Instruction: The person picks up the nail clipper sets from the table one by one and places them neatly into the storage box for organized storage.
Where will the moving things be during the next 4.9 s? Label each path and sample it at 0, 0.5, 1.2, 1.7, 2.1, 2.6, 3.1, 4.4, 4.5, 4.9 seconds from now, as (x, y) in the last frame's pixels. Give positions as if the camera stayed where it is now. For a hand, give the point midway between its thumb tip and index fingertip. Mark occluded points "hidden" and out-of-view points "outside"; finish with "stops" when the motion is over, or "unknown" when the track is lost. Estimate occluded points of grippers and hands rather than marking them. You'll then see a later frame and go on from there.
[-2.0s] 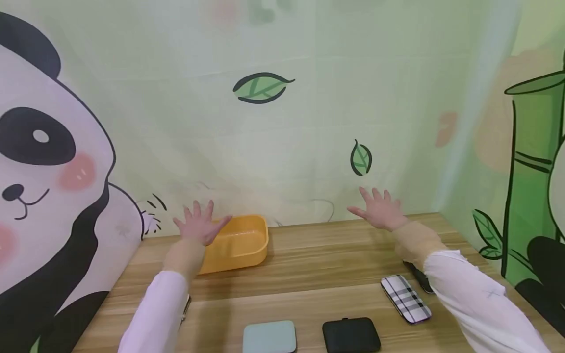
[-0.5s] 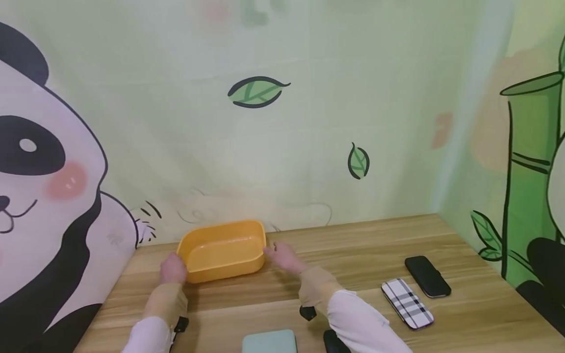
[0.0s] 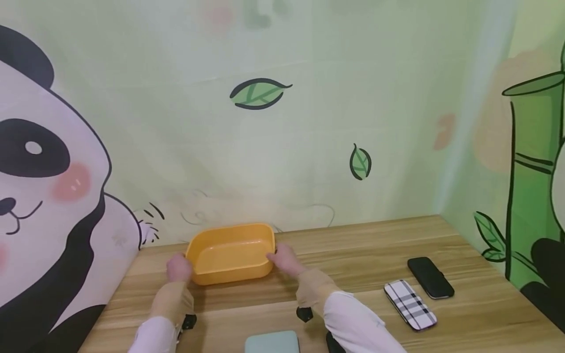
orange plastic storage box: (230, 254) (238, 254) (257, 252) (269, 251) (282, 251) (291, 251) (298, 250) (303, 251) stops
left hand: (189, 254) (197, 254) (214, 255) (225, 254) (237, 253) (245, 254) unknown
right hand: (267, 249) (276, 244) (294, 245) (307, 243) (318, 244) (326, 245) (332, 245) (337, 246) (337, 245) (338, 241)

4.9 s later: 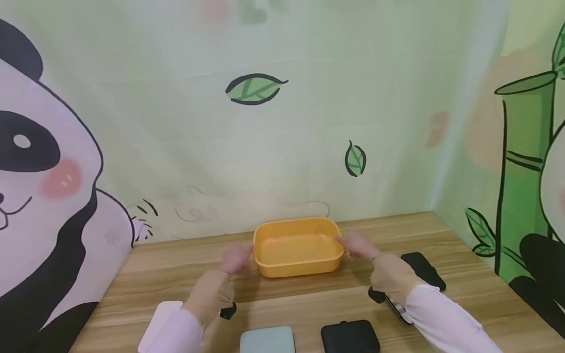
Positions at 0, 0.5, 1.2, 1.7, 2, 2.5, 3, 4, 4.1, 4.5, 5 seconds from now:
mint green nail clipper case: (267, 341) (267, 341) (267, 341) (267, 343) (265, 339) (264, 335) (271, 331) (284, 321) (285, 320) (290, 303) (294, 286)
left hand: (250, 246) (254, 269) (264, 305) (264, 318) (260, 319) (257, 316) (261, 315) (273, 304) (274, 303) (279, 288) (281, 272)
right hand: (333, 238) (325, 247) (300, 335) unknown

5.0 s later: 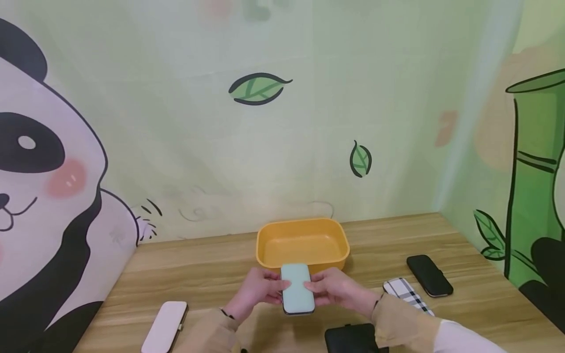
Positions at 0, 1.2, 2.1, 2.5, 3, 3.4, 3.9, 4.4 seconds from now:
mint green nail clipper case: (298, 288) (298, 265) (294, 252) (291, 247) (290, 244) stops
left hand: (285, 274) (286, 253) (282, 241) (279, 238) (276, 236) (271, 232) (258, 232) (257, 240)
right hand: (299, 275) (301, 253) (297, 241) (294, 237) (292, 235) stops

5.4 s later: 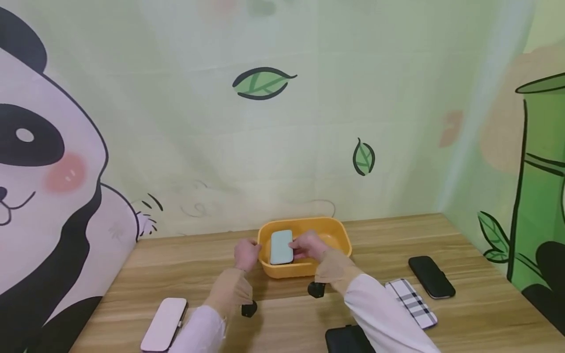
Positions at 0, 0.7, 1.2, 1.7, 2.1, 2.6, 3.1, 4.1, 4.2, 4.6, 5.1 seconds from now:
right hand: (286, 239) (281, 245) (281, 248) (279, 247) (279, 246) (280, 249) (282, 249) (290, 239) (290, 238) (292, 235) (298, 233)

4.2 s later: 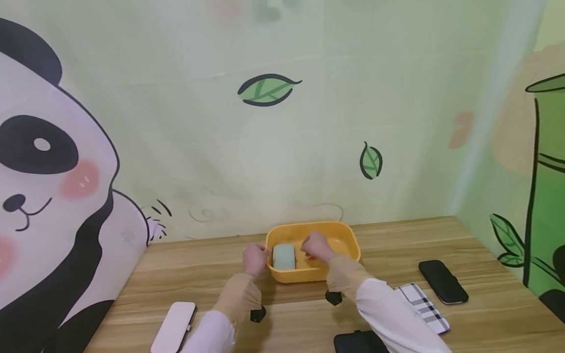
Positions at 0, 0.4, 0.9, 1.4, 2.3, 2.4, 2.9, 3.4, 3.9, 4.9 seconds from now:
left hand: (268, 244) (267, 244) (265, 244) (260, 245) (303, 270) (312, 281) (326, 315) (331, 324) (328, 312) outside
right hand: (298, 242) (299, 239) (305, 237) (312, 239) (326, 255) (327, 259) (343, 290) (366, 310) (368, 324) (352, 322)

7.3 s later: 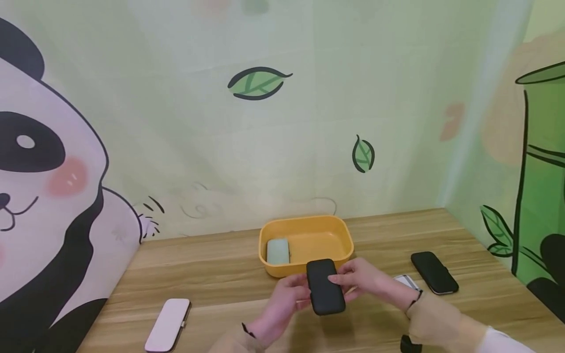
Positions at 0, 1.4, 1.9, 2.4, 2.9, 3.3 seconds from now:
black nail clipper case: (326, 286) (312, 252) (310, 244) stops
left hand: (305, 276) (297, 241) (297, 233) (295, 233) (291, 231) (277, 231)
right hand: (323, 272) (312, 241) (313, 232) stops

